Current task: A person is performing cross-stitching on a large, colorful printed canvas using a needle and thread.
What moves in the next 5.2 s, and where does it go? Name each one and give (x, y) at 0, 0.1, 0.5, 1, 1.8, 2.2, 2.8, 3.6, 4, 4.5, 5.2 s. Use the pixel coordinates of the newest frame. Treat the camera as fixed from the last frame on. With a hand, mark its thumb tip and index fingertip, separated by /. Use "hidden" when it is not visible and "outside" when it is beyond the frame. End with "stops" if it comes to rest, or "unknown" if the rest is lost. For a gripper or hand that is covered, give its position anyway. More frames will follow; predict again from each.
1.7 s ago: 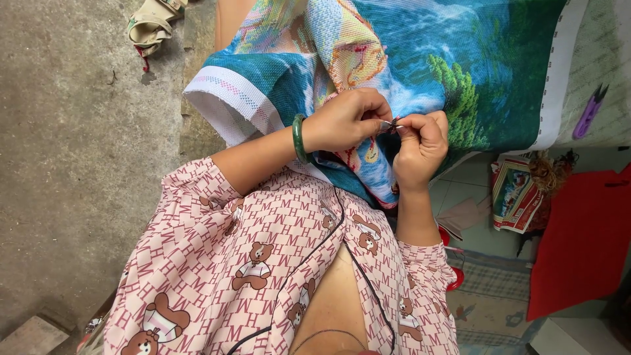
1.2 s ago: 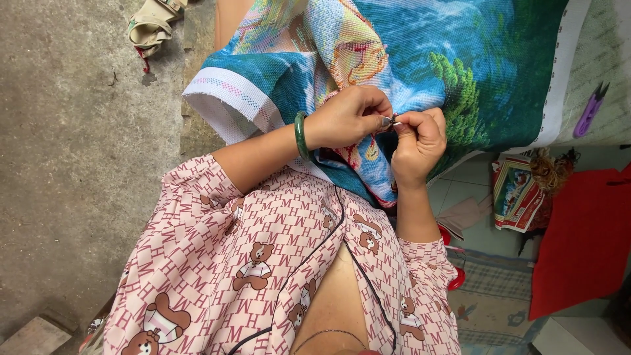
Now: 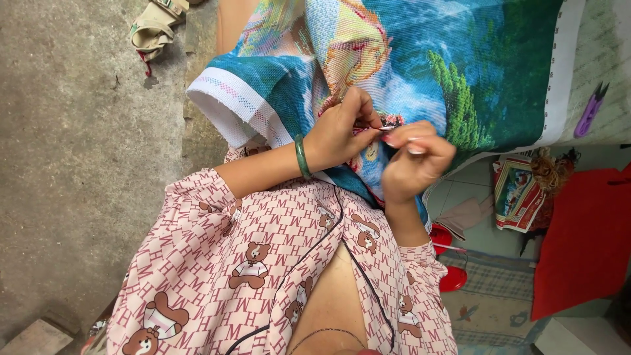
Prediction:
sewing needle with thread: (404, 141) (414, 143) (417, 123) (418, 117) (393, 139) (392, 139) (391, 138) (408, 132) (404, 120) (406, 123) (409, 134)
left hand: (378, 132)/(370, 115) (380, 133)/(372, 116) (384, 127)/(388, 123) (384, 125)/(387, 120) (391, 129)/(387, 127) (389, 131)/(388, 128) (389, 133)/(386, 127) (381, 136)/(385, 128) (375, 138)/(381, 133) (380, 133)/(387, 123) (383, 136)/(389, 125)
right hand: (423, 145)/(411, 145) (437, 141)/(427, 140) (429, 127)/(423, 128) (426, 118)/(430, 119) (392, 144)/(393, 138) (391, 148)/(393, 138) (391, 145)/(391, 137) (417, 126)/(418, 116) (423, 108)/(413, 121) (423, 117)/(412, 118) (413, 139)/(416, 136)

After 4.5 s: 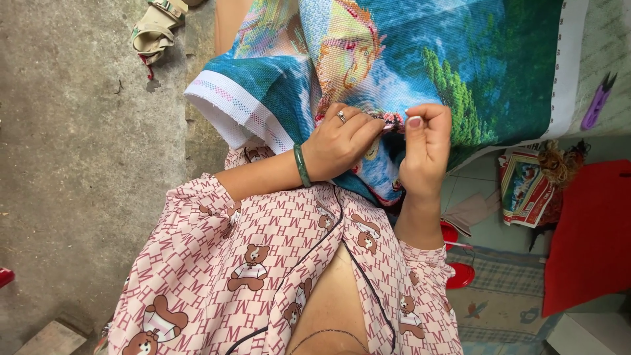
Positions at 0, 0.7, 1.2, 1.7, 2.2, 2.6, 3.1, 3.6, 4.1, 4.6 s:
sewing needle with thread: (404, 120) (408, 132) (387, 137) (387, 137) (388, 138) (390, 139) (391, 139) (392, 138) (386, 129) (421, 116)
left hand: (378, 132)/(385, 121) (381, 134)/(387, 123) (382, 134)/(383, 127) (388, 140)/(385, 132) (385, 139)/(386, 131) (387, 143)/(386, 135) (385, 150)/(385, 138) (385, 149)/(387, 137) (376, 151)/(380, 143) (381, 137)/(378, 135)
right hand: (421, 115)/(410, 116) (412, 136)/(416, 134) (387, 141)/(392, 134) (389, 142)/(393, 135) (391, 142)/(393, 137) (390, 140)/(392, 142) (393, 138)/(395, 139) (396, 138)/(399, 139) (392, 128)/(392, 117) (438, 113)/(428, 117)

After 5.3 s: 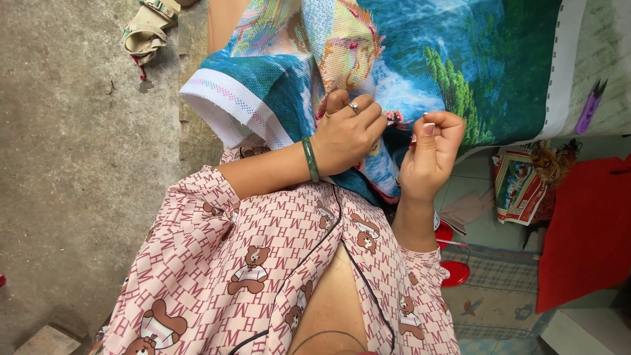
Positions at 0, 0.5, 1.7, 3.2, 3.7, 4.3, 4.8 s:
sewing needle with thread: (421, 117) (412, 120) (413, 130) (395, 131) stops
left hand: (382, 121)/(380, 120) (376, 123)/(383, 96) (387, 120)/(380, 120) (389, 124)/(388, 124) stops
right hand: (433, 120)/(428, 119) (426, 123)/(422, 124) (417, 126)/(421, 124) (398, 138)/(394, 132) stops

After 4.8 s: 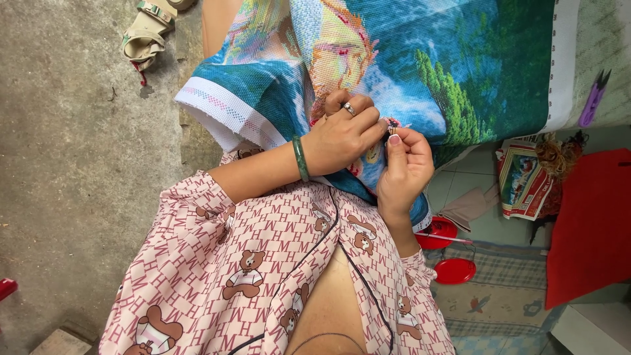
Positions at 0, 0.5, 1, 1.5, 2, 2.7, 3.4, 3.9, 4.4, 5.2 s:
sewing needle with thread: (392, 131) (405, 131) (391, 135) (391, 135) (391, 135) (398, 118) (400, 123) (392, 136) stops
right hand: (395, 135)/(393, 132) (410, 136)/(411, 132) (393, 140)/(392, 136) (393, 139)/(391, 136) (394, 138)/(393, 137) (408, 104)/(403, 118) (414, 121)/(406, 121) (395, 140)/(396, 134) (394, 142)/(393, 135) (389, 142)/(390, 135)

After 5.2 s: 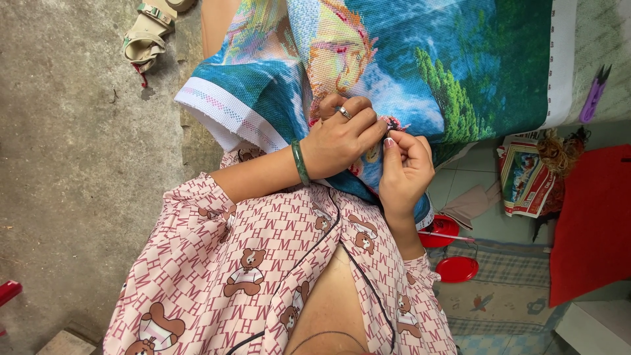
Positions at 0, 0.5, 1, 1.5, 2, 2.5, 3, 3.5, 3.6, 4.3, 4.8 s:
sewing needle with thread: (387, 133) (389, 132) (386, 122) (398, 112) (400, 124) (384, 133) stops
left hand: (381, 127)/(385, 122) (383, 132)/(385, 125) (368, 132)/(379, 126) (366, 128)/(375, 127) (372, 121)/(385, 111) (380, 134)/(386, 118) stops
right hand: (389, 140)/(389, 133) (393, 134)/(400, 131) (386, 115)/(388, 117) (402, 105)/(405, 107) (404, 126)/(409, 126) (384, 138)/(387, 134) stops

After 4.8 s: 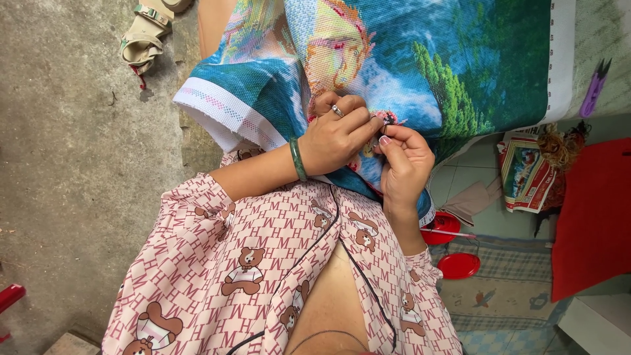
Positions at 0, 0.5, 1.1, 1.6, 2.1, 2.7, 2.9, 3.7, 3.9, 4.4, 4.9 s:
sewing needle with thread: (383, 131) (384, 130) (384, 133) (384, 134) (385, 131) (385, 133) (385, 131) (397, 102) (407, 91) (406, 95) (410, 105)
left hand: (374, 129)/(381, 120) (374, 128)/(382, 119) (372, 131)/(380, 121) (368, 136)/(376, 127) (371, 132)/(381, 123) (371, 138)/(382, 127) (371, 136)/(382, 126) (371, 99)/(377, 108) (371, 99)/(376, 108) (369, 98)/(375, 105) (377, 105)/(387, 94)
right hand: (383, 138)/(387, 128) (382, 137)/(386, 127) (383, 140)/(386, 130) (383, 140)/(387, 132) (383, 135)/(385, 129) (385, 136)/(387, 132) (386, 134)/(386, 130) (398, 94)/(402, 99) (419, 79)/(416, 87) (408, 87)/(423, 86) (420, 102)/(447, 92)

